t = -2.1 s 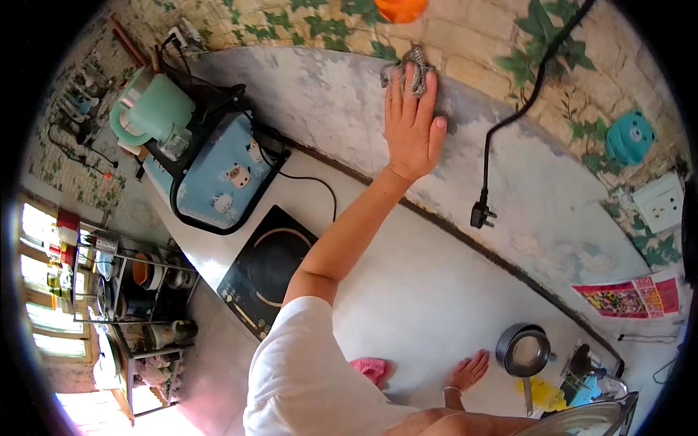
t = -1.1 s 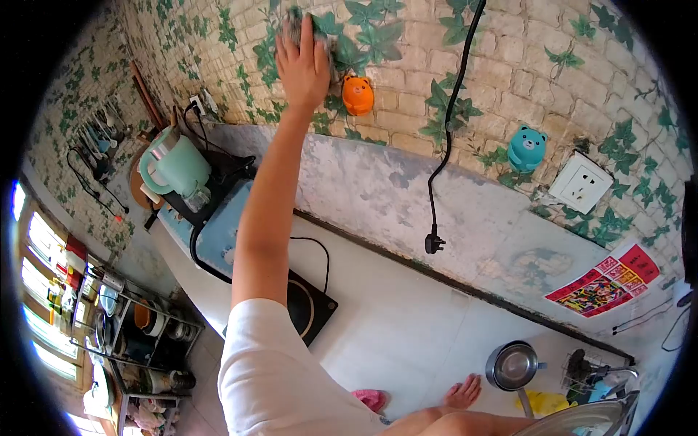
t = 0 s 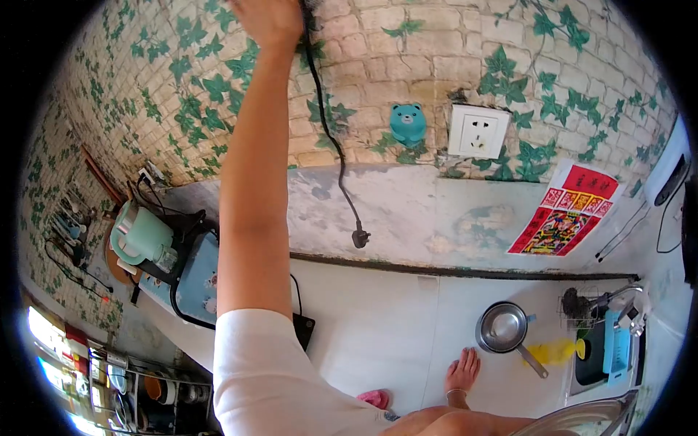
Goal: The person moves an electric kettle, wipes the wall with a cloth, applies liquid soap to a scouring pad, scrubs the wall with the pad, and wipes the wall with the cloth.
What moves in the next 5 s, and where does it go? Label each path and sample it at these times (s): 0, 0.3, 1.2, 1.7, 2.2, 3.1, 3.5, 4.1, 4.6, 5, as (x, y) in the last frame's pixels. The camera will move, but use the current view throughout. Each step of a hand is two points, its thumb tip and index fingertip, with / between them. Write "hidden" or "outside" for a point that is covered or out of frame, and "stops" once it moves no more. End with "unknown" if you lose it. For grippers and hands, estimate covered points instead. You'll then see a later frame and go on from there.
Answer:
silver mesh scouring pad: (293, 11) (241, 8) (401, 17) outside (592, 227) (607, 339) (603, 338) (609, 335) (610, 347) (609, 351)
left hand: outside (256, 18)/outside (412, 54)/(414, 19) (522, 9)/outside (595, 223)/(603, 211) (597, 331)/(604, 315) (610, 331)/(611, 324) (594, 331)/(595, 326) (602, 333)/(602, 329) (600, 321)/(600, 316)
right hand: (455, 364)/(467, 350) (455, 363)/(466, 349) (456, 363)/(467, 350) (452, 369)/(465, 354) (502, 414)/(491, 413) (612, 345)/(610, 337) (609, 343)/(607, 335) (615, 341)/(613, 333) (617, 351)/(615, 345) (606, 355)/(606, 351)

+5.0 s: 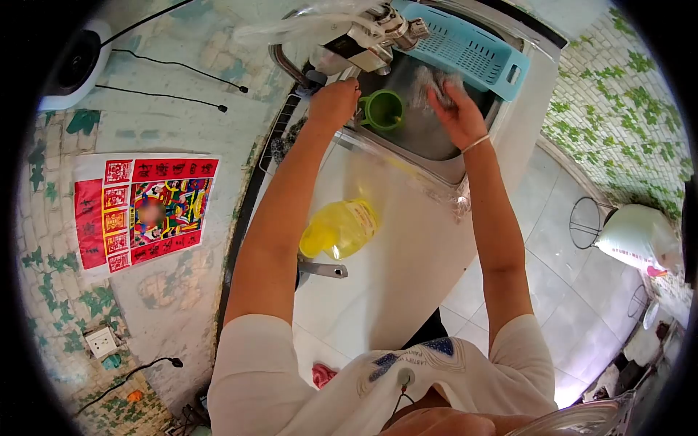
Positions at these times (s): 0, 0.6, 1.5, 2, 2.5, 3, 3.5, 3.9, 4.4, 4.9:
silver mesh scouring pad: (434, 87) (457, 145) (291, 349) (281, 257) (289, 247) (247, 348) (173, 375) (185, 384) (170, 404) (172, 403)
left hand: (358, 94)/(353, 88) (227, 331)/(227, 321) (280, 351)/(285, 337) (271, 262)/(275, 245) (278, 250)/(285, 236) (243, 353)/(244, 341) (177, 372)/(175, 376) (180, 378)/(185, 382) (167, 398)/(166, 401) (168, 396)/(166, 398)
right hand: (438, 97)/(432, 93) (473, 135)/(469, 121) (306, 299)/(324, 279) (294, 242)/(284, 222) (285, 235)/(283, 230) (270, 309)/(271, 289) (107, 391)/(100, 390) (90, 390)/(71, 385) (106, 406)/(83, 399) (85, 382)/(68, 377)

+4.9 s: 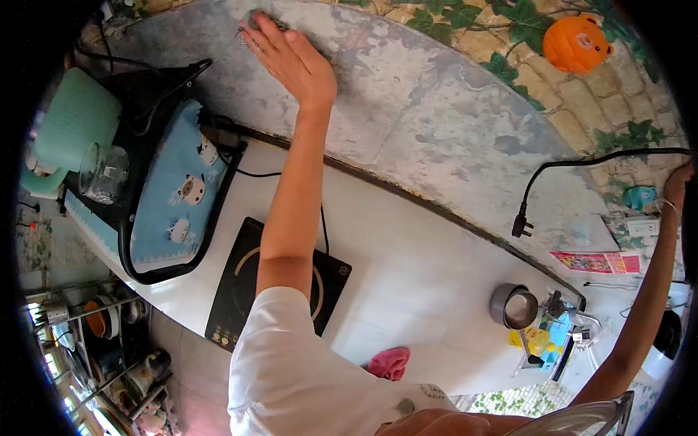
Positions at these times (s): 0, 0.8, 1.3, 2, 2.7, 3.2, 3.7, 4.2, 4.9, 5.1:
silver mesh scouring pad: (263, 29) (287, 74) (240, 107) (244, 121) (280, 44) (462, 169) (470, 236) (471, 303) (506, 274) (564, 242)
black power cord with plug: (573, 163) (573, 163) (573, 163) (573, 163) (573, 163) (573, 163) (573, 163) (573, 163) (566, 170) (524, 110)
left hand: (317, 32)/(287, 12) (308, 90)/(280, 75) (242, 87)/(229, 85) (231, 99)/(228, 100) (350, 61)/(324, 33) (450, 183)/(466, 176) unknown

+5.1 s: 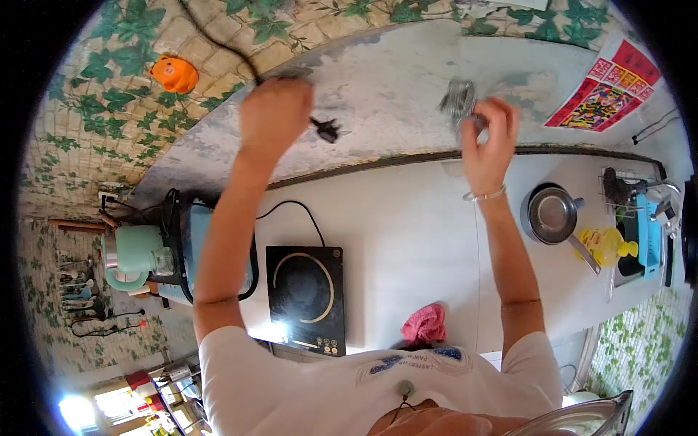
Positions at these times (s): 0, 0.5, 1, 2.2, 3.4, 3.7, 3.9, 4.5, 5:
silver mesh scouring pad: (461, 106) (342, 102) (363, 122) (563, 61) (540, 109) (482, 138) (513, 127) (564, 132) (544, 135)
black power cord with plug: (260, 82) (217, 79) (229, 65) (251, 35) (262, 37) (262, 38) (265, 38) stops
left hand: (316, 92)/(304, 94) (286, 86)/(264, 106) (308, 76)/(279, 101) (375, 66)/(337, 77) (379, 66)/(346, 84) (379, 66)/(346, 83) (381, 65)/(347, 82) (382, 63)/(347, 81) (386, 63)/(351, 82)
right hand: (464, 121)/(472, 104) (356, 107)/(357, 98) (365, 131)/(362, 123) (552, 59)/(557, 54) (535, 109)/(541, 107) (473, 135)/(482, 136) (497, 123)/(514, 126) (552, 125)/(564, 125) (532, 137)/(549, 129)

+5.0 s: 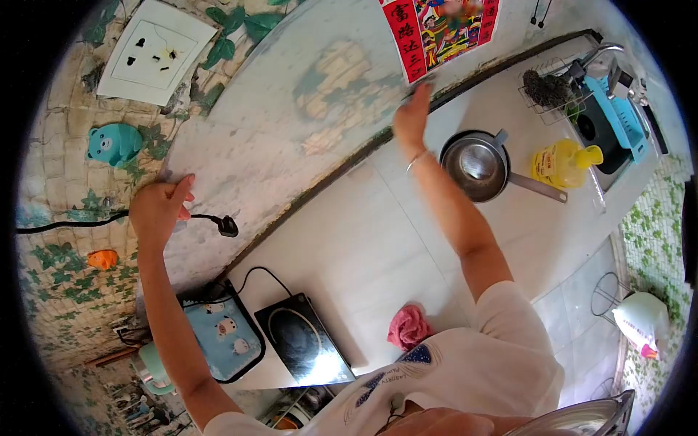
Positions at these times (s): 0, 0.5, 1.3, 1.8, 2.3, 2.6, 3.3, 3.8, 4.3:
silver mesh scouring pad: (421, 89) (412, 98) (345, 154) (299, 75) (343, 156) (379, 122) (384, 122) (386, 118) (340, 143)
black power cord with plug: (125, 214) (127, 215) (126, 213) (175, 199) stops
left hand: (191, 176)/(187, 202) (194, 177)/(188, 199) (196, 175)/(189, 199) (356, 269)/(339, 253) (350, 283)/(333, 270) (348, 283)/(331, 271) unknown
right hand: (409, 101)/(424, 79) (395, 102)/(410, 91) (337, 160)/(351, 144) (322, 90)/(294, 83) (354, 160)/(345, 160) (387, 126)/(376, 127) (384, 129)/(379, 127) (391, 119)/(385, 117) (354, 147)/(346, 147)

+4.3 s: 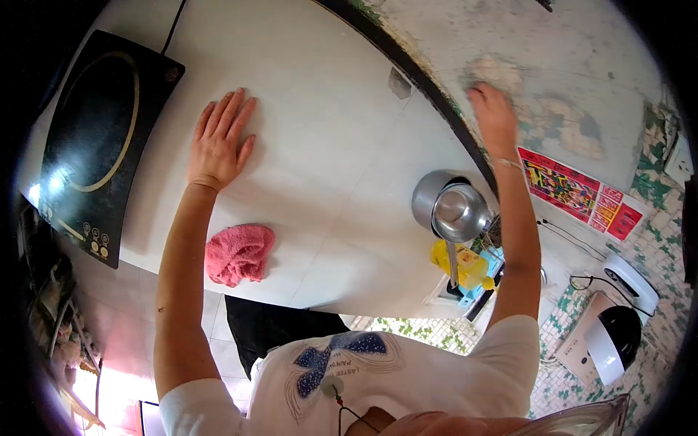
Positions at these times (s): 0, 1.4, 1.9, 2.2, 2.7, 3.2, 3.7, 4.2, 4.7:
silver mesh scouring pad: (477, 86) outside (359, 59) (311, 99) (272, 74) outside outside outside outside
left hand: (249, 133)/(253, 97) (246, 135)/(246, 97) (245, 137)/(244, 100) (234, 121)/(226, 93) (258, 80)/(262, 58) (407, 2)/outside (444, 31)/(428, 5) (424, 13)/outside (420, 15)/outside
right hand: (473, 101)/(471, 91) outside (370, 58)/(361, 49) (322, 100)/(316, 80) (321, 103)/(338, 86) (318, 105)/(337, 87) (312, 105)/(339, 82) (320, 103)/(337, 84) (360, 117)/(352, 89)

